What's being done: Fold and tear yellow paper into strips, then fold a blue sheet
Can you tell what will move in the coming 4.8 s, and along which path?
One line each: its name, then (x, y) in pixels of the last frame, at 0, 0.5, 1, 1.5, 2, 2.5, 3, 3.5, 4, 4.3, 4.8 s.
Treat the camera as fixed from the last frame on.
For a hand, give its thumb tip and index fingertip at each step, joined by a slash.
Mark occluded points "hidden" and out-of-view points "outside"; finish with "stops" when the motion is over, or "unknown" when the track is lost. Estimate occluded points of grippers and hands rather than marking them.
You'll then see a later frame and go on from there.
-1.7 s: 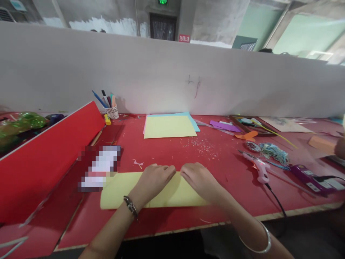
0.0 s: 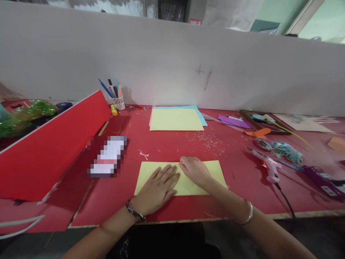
yellow paper sheet with a lengthwise fold: (182, 180) (179, 179) (180, 180) (176, 181) (183, 178) (181, 179) (180, 180) (180, 174) (176, 174) (156, 167) (180, 187)
left hand: (176, 191)/(180, 175) (151, 191)/(159, 176) (140, 194)/(149, 178) (140, 194)/(149, 175) (139, 195)/(148, 175) (139, 195)/(148, 175) (140, 194)/(149, 176) (175, 198)/(178, 178) (128, 152)/(125, 140) (182, 177)/(181, 181) (176, 174)/(169, 177)
right hand: (181, 163)/(183, 166) (182, 163)/(184, 168) (182, 163)/(184, 168) (174, 178)/(165, 170) (162, 225)/(154, 196) (208, 209)/(196, 196) (237, 200)/(229, 197) (195, 187)/(191, 178) (204, 182)/(194, 182) (195, 175)/(196, 186) (192, 176)/(196, 185)

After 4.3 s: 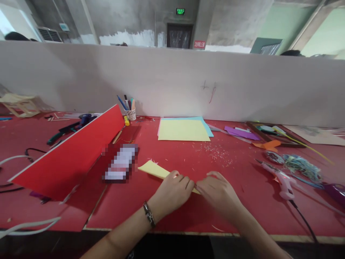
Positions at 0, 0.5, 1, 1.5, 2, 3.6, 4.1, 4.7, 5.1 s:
yellow paper sheet with a lengthwise fold: (164, 175) (187, 194) (190, 193) (188, 196) (181, 212) (169, 197) (183, 209) (185, 201) (190, 197)
left hand: (189, 185)/(189, 190) (183, 181)/(177, 184) (132, 163)/(130, 171) (168, 181)/(164, 179) (180, 190)/(174, 194) (156, 189)/(151, 191) (185, 186)/(181, 193) (151, 179)/(148, 188) (163, 193)/(166, 178)
right hand: (202, 184)/(203, 196) (199, 184)/(203, 194) (222, 182)/(225, 191) (214, 180)/(208, 183) (190, 190)/(185, 188) (203, 182)/(199, 188) (187, 187)/(192, 195) (208, 182)/(213, 191) (205, 183)/(201, 175)

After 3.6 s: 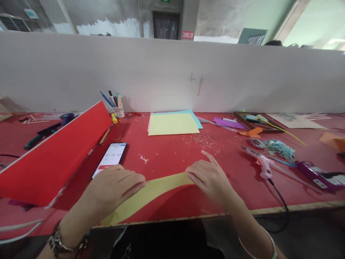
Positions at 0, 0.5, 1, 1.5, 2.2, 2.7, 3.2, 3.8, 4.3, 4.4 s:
yellow paper sheet with a lengthwise fold: (156, 189) (171, 198) (174, 190) (180, 186) (178, 188) (175, 184) (181, 171) (172, 177) (179, 172) (180, 173)
left hand: (142, 182)/(139, 185) (172, 177)/(169, 183) (140, 173)/(138, 182) (154, 186)/(157, 171) (160, 205)/(158, 175) (154, 193)/(151, 169) (130, 162)/(131, 161) (154, 159)/(155, 162) (153, 143)/(153, 147) (155, 141)/(155, 146)
right hand: (189, 171)/(187, 177) (174, 177)/(180, 184) (196, 171)/(201, 179) (194, 172)/(191, 166) (190, 218)/(181, 182) (188, 202)/(181, 190) (194, 177)/(193, 184) (176, 185)/(193, 188) (191, 153)/(193, 154) (189, 148)/(187, 146)

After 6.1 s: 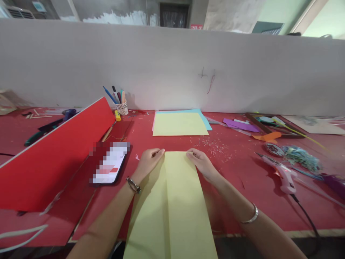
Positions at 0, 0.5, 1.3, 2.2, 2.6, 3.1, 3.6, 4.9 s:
yellow paper sheet with a lengthwise fold: (168, 201) (174, 199) (185, 163) (188, 172) (188, 166) (182, 158) (180, 162) (179, 165)
left hand: (165, 150)/(155, 158) (161, 149)/(160, 148) (173, 170)/(173, 150) (177, 163)/(179, 163) (171, 156)/(171, 161) (156, 147)/(156, 151) (158, 150)/(160, 147) (161, 152)/(161, 157)
right hand: (185, 154)/(187, 159) (193, 148)/(195, 152) (204, 146)/(204, 137) (190, 158)/(188, 165) (199, 153)/(196, 160) (214, 146)/(213, 151) (212, 147)/(211, 152) (208, 144)/(209, 149)

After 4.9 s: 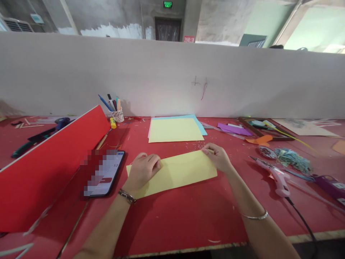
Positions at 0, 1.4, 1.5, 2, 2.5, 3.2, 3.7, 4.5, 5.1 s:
yellow paper sheet with a lengthwise fold: (175, 173) (187, 179) (192, 182) (194, 185) (177, 174) (174, 173) (170, 188) (175, 171) (175, 163)
left hand: (156, 159)/(156, 165) (160, 163)/(160, 169) (165, 167)/(164, 172) (167, 168)/(159, 179) (155, 160)/(154, 166) (152, 160)/(152, 164) (162, 170)/(162, 174) (148, 156)/(149, 151) (151, 155)/(149, 158)
right hand: (202, 149)/(204, 155) (182, 164)/(177, 162) (180, 166)/(175, 168) (184, 165)/(184, 171) (198, 159)/(198, 161) (191, 159)/(190, 162) (177, 168)/(178, 174) (192, 156)/(190, 161) (195, 154)/(193, 159)

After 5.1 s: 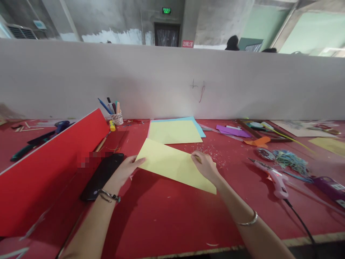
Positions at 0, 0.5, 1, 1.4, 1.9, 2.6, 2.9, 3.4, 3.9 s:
yellow paper sheet with a lengthwise fold: (174, 165) (170, 195) (170, 215) (171, 211) (181, 182) (175, 186) (178, 186) (176, 195) (177, 190)
left hand: (149, 157)/(148, 160) (144, 151)/(140, 161) (163, 163)/(157, 176) (157, 159)/(157, 170) (148, 158)/(149, 155) (140, 154)/(145, 150) (133, 180)/(140, 164) (133, 233)/(161, 210) (146, 223)/(160, 217)
right hand: (193, 156)/(192, 161) (178, 178)/(180, 185) (154, 205)/(158, 177) (161, 190)/(160, 177) (186, 157)/(184, 159) (176, 213)/(175, 180) (185, 218)/(176, 197) (206, 219)/(192, 218) (219, 225)/(203, 217)

